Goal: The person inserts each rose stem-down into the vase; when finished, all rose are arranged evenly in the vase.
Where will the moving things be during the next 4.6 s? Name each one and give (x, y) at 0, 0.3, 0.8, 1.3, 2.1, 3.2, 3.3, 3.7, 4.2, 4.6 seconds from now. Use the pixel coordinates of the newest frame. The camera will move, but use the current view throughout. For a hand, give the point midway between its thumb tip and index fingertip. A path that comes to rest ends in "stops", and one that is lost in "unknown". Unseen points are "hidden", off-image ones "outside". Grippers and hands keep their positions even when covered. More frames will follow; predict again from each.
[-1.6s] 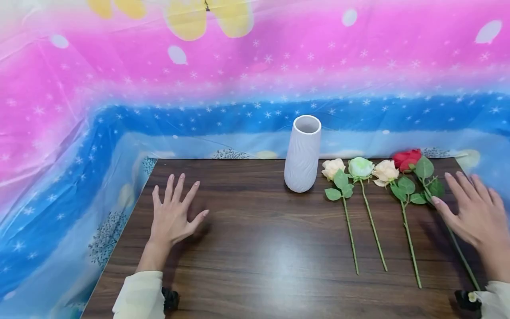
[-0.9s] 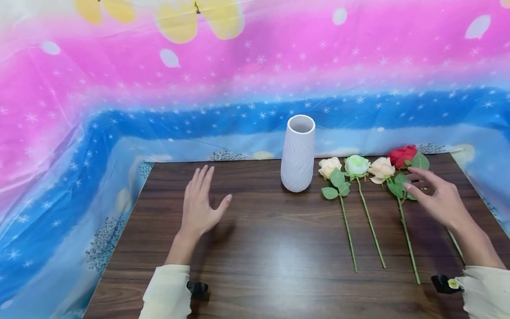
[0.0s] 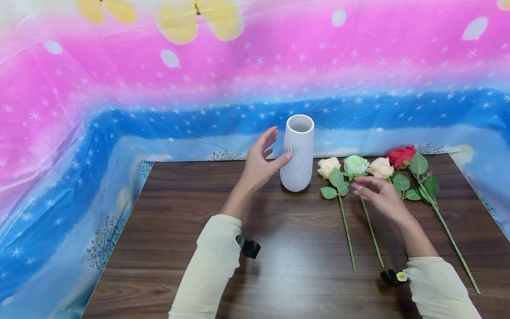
short peach rose: (338, 188) (338, 188) (336, 187) (335, 187) (337, 185) (359, 126) (361, 119) (361, 100) (376, 65) (387, 30)
left hand: (278, 140) (289, 129) (296, 127) stops
right hand: (345, 181) (337, 187) (331, 197) (326, 200) (328, 196) (340, 143) (340, 138) (341, 119) (349, 86) (361, 48)

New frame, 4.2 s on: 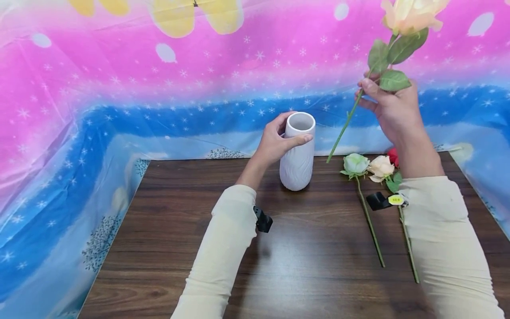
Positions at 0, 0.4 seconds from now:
short peach rose: (381, 60) (393, 23)
right hand: (353, 82) (366, 43)

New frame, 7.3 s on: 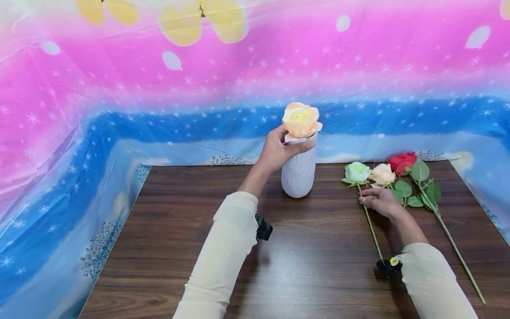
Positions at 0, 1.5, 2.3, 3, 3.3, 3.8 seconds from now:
pale green rose: (363, 199) (360, 181) (362, 162) (385, 116) (408, 69) (391, 52)
right hand: (351, 194) (347, 176) (349, 156) (369, 115) (397, 65) (397, 33)

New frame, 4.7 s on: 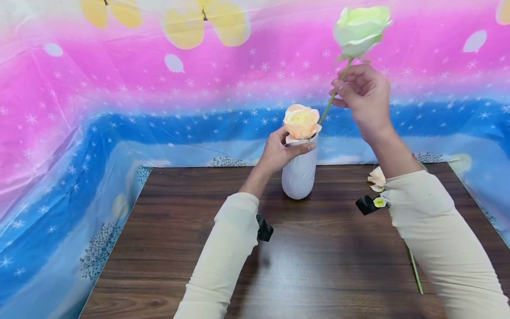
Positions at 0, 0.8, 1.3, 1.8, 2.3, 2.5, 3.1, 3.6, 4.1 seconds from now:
pale green rose: (349, 64) (328, 94) (325, 107) stops
long peach rose: (378, 179) (378, 179) (378, 179) (378, 179) (378, 179) (378, 179) (378, 179) (378, 179) (393, 203)
right hand: (326, 84) (307, 122) (310, 128) (314, 138) (335, 149) (356, 157) (395, 191) (392, 210) (391, 214)

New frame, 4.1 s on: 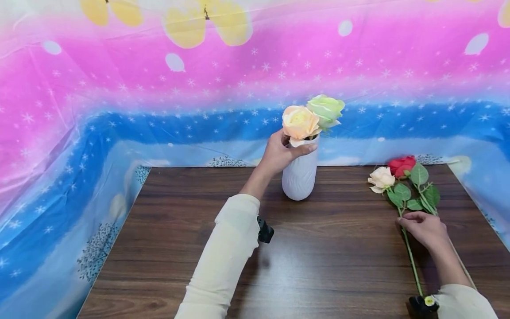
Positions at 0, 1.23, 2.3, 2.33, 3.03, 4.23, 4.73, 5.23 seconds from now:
long peach rose: (398, 205) hidden (376, 189) (376, 188) (382, 171) (384, 107) (393, 72) (418, 43)

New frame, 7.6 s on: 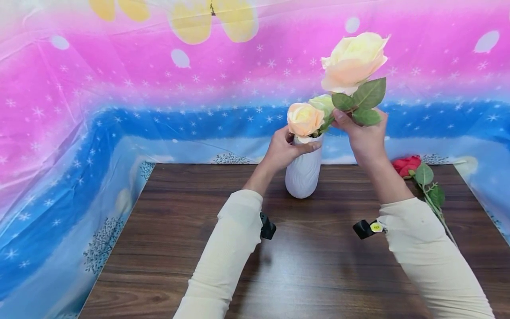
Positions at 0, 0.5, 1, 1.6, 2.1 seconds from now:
long peach rose: (353, 87) (332, 103) (321, 106) (322, 105) (324, 111)
right hand: (329, 107) (316, 124) (310, 128) (322, 136) (342, 158)

